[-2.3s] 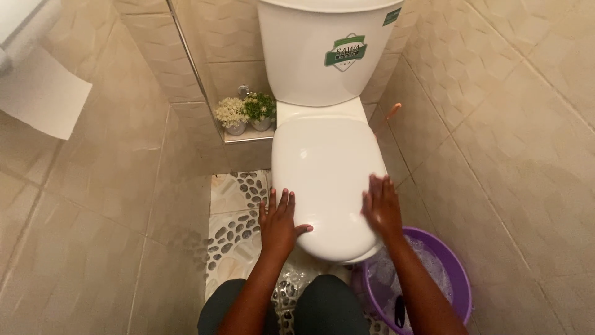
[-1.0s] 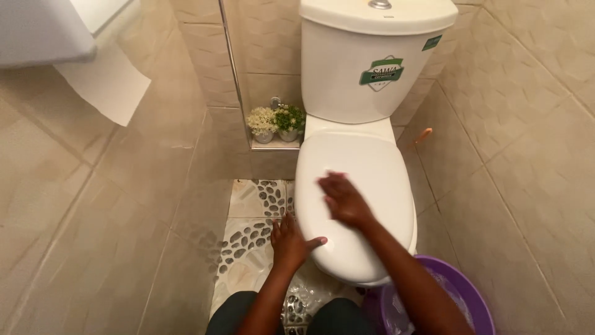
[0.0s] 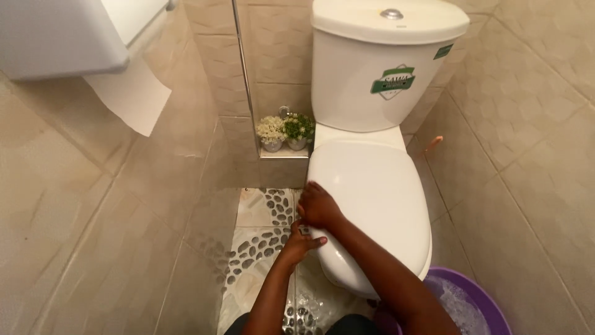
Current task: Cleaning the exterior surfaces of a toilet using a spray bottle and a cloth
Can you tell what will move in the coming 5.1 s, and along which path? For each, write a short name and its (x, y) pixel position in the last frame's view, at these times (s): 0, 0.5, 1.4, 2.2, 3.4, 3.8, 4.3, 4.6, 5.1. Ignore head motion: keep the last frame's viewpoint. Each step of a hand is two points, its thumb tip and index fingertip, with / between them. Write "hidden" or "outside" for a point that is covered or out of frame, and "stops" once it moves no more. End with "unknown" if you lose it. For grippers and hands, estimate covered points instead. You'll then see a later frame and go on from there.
pink cleaning cloth: (311, 194) (315, 207) (366, 205) (385, 168) (414, 192) (327, 158) (355, 153) (366, 165) (387, 216)
left hand: (327, 238)/(304, 221) (283, 211)/(300, 223) (316, 229)/(324, 205) (353, 230)/(357, 203) (350, 230)/(353, 199) (371, 222)/(352, 196) (356, 225)/(346, 198) (351, 230)/(347, 198) (376, 224)/(352, 199)
right hand: (293, 206)/(305, 206) (305, 229)/(306, 219) (356, 216)/(358, 195) (371, 174)/(378, 158) (409, 188)/(418, 173) (323, 164)/(322, 149) (347, 158)/(344, 151) (362, 173)/(354, 161) (385, 227)/(379, 206)

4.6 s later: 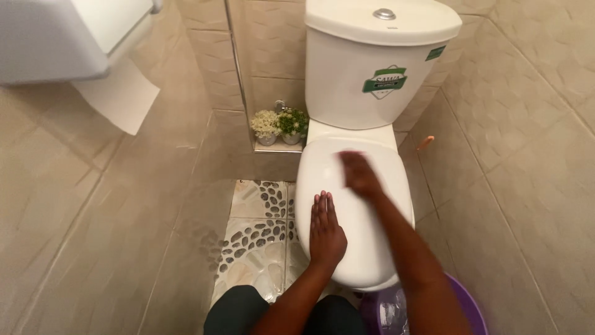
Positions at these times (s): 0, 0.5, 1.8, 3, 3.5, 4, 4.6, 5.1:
pink cleaning cloth: (351, 162) (369, 213) (323, 236) (352, 225) (389, 169) (416, 265) (426, 289) (381, 176)
left hand: (332, 226)/(329, 195) (355, 220)/(333, 196) (321, 224)/(314, 207) (326, 246)/(312, 212) (330, 251)/(314, 211) (327, 251)/(312, 211) stops
right hand: (347, 170)/(340, 158) (366, 224)/(362, 203) (302, 256)/(307, 232) (334, 238)/(336, 215) (369, 165)/(384, 157) (435, 264)/(429, 254) (438, 291)/(434, 280) (357, 174)/(366, 162)

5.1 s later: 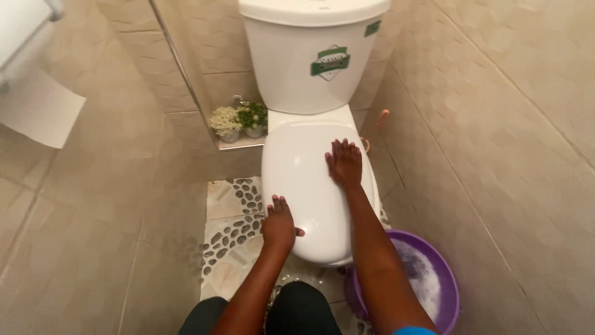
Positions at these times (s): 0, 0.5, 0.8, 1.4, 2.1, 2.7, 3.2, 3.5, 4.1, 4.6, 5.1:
pink cleaning cloth: (344, 153) (337, 156) (282, 136) (335, 128) (352, 142) (353, 156) (304, 151) (270, 203) (297, 201) (299, 199) (289, 192)
left hand: (302, 232)/(282, 200) (304, 232)/(282, 201) (304, 229)/(281, 198) (305, 232)/(281, 198) (303, 230)/(283, 201) (306, 230)/(282, 202) (241, 215)/(231, 208) (238, 210)/(225, 206) (258, 212)/(256, 196) (288, 220)/(294, 201) (299, 220)/(296, 201)
right hand: (321, 155)/(329, 142) (329, 163)/(321, 153) (278, 141)/(274, 138) (325, 133)/(327, 124) (337, 141)/(345, 130) (341, 160)/(338, 146) (297, 163)/(290, 153) (273, 217)/(263, 210) (284, 191)/(282, 182) (319, 210)/(311, 208) (291, 202)/(283, 190)

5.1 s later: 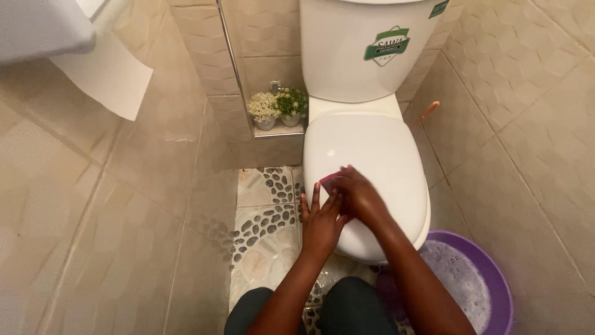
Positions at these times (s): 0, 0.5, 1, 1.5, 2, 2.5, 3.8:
pink cleaning cloth: (336, 186) (357, 153) (384, 141) (345, 221) (412, 172) (413, 140) (400, 192)
left hand: (344, 216)/(341, 195) (307, 206)/(304, 190) (296, 211)/(294, 193) (317, 209)/(303, 185) (338, 227)/(322, 194) (339, 227)/(324, 193) (379, 191)/(368, 172)
right hand: (338, 197)/(329, 184) (345, 162)/(347, 145) (374, 141)/(374, 128) (344, 234)/(334, 214) (403, 176)/(411, 160) (407, 142)/(409, 131) (415, 192)/(402, 187)

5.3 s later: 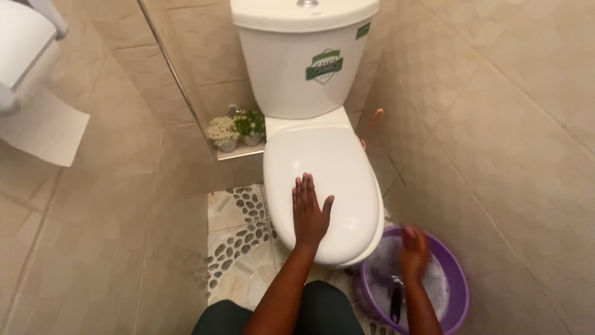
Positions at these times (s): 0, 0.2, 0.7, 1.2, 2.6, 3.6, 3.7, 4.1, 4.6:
pink cleaning cloth: (409, 236) (415, 280) (401, 275) hidden outside (321, 6) (291, 9) (367, 0) outside
left hand: (331, 197)/(309, 176) (331, 197)/(308, 177) (326, 206)/(308, 185) (320, 194)/(308, 173) outside (306, 4)/outside (304, 9)/outside (305, 4)/outside outside
right hand: (410, 232)/(408, 228) (413, 263)/(409, 261) (400, 271)/(400, 270) unknown

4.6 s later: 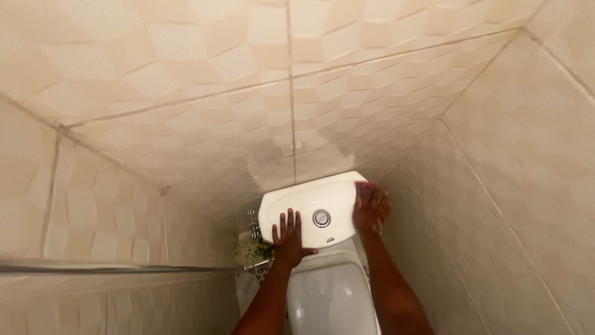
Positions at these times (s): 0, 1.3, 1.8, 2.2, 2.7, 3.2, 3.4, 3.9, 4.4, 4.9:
pink cleaning cloth: (366, 195) (277, 251) (301, 223) (362, 212) (316, 223) (309, 207) (314, 220) (359, 181) (331, 203) (368, 187)
left hand: (320, 252)/(298, 213) (268, 223)/(257, 212) (290, 219)/(267, 207) (298, 230)/(268, 205) (291, 222)/(269, 205) (291, 222)/(270, 205) (290, 222)/(269, 205) (292, 219)/(269, 203) (290, 219)/(269, 203) (286, 215)/(268, 201)
right hand: (355, 201)/(365, 184) (264, 261)/(264, 241) (288, 236)/(296, 215) (338, 219)/(356, 205) (302, 236)/(307, 216) (291, 217)/(300, 198) (301, 233)/(304, 214) (349, 186)/(357, 172) (323, 210)/(325, 201) (368, 182)/(368, 177)

